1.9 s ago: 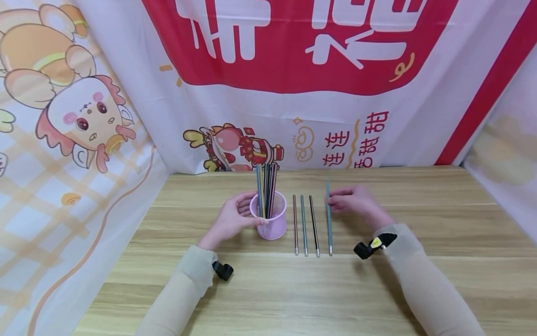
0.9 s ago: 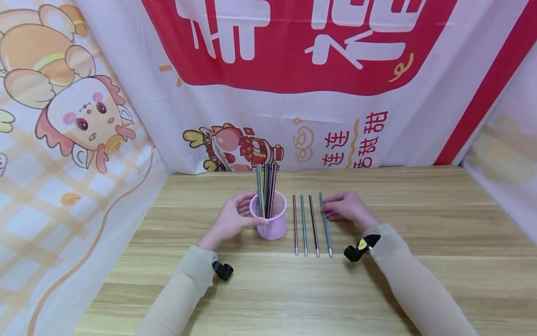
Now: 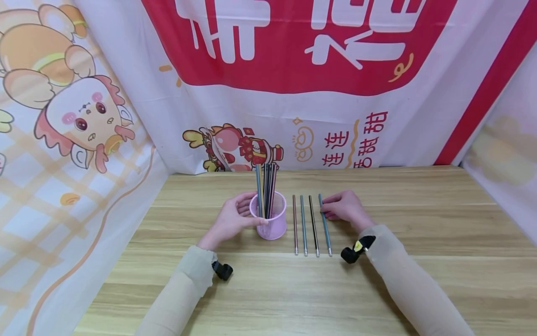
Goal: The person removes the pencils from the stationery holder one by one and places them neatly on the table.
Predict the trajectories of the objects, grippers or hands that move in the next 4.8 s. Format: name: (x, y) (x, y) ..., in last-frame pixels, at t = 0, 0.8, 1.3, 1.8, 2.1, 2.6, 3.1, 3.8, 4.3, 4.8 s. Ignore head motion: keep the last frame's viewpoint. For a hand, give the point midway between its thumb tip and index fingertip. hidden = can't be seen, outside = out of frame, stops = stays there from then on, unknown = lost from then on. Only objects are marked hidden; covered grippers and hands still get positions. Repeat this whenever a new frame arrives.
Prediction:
right hand: (317, 204) (317, 204) (319, 200) (316, 181) (303, 177) (283, 181) (271, 186) stops

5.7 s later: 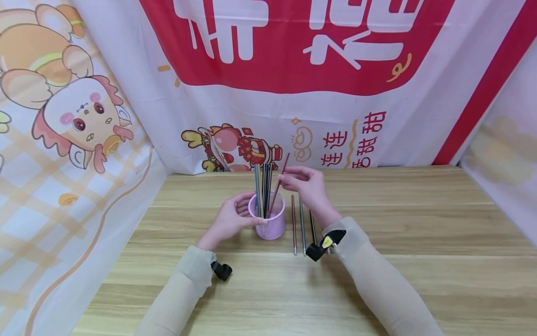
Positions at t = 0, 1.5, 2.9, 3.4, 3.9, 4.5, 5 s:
dark red pencil: (279, 185) (316, 170) (342, 209) (337, 218) (335, 221) stops
right hand: (278, 173) (322, 155) (337, 188) (329, 199) (327, 202) stops

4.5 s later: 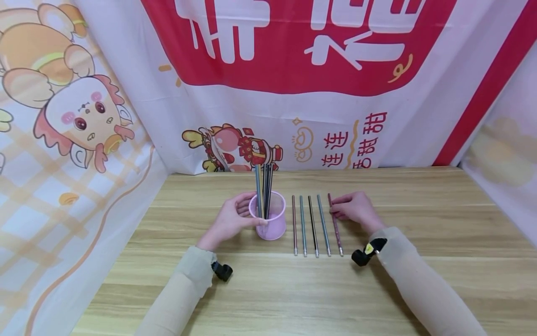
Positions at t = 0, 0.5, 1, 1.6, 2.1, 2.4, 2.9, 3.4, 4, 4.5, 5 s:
black striped pencil: hidden hidden hidden hidden hidden (270, 191) (270, 191) (270, 191) (272, 190) (277, 185) (286, 174)
right hand: (327, 206) (326, 206) (328, 200) (322, 172) (289, 175) (274, 177) (267, 184) (267, 183) (270, 179) (275, 172) (288, 158)

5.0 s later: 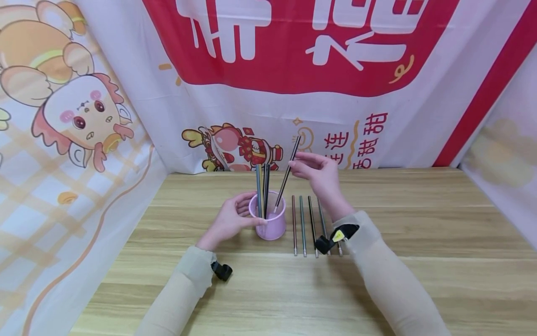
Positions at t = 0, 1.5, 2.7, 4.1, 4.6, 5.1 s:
black striped pencil: (287, 175) (340, 173) (356, 219) (348, 224) stops
right hand: (288, 158) (342, 156) (349, 200) (339, 206) (339, 205) (344, 191)

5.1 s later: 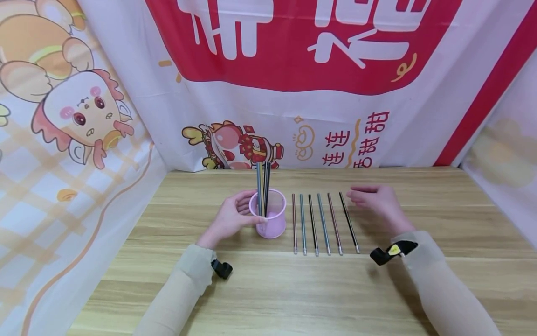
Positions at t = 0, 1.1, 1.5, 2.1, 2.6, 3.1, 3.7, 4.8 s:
dark navy pencil: hidden (273, 189) (273, 189) (273, 189) (276, 188) (282, 183) (308, 166) (368, 199)
right hand: (345, 190) (286, 183) (273, 184) (271, 183) (275, 178) (283, 169) (313, 149) (366, 178)

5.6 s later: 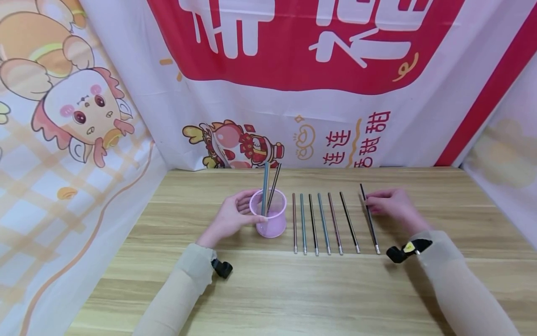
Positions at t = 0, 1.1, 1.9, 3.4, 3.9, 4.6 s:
right hand: (361, 198) (355, 203) (350, 172) (272, 183) stops

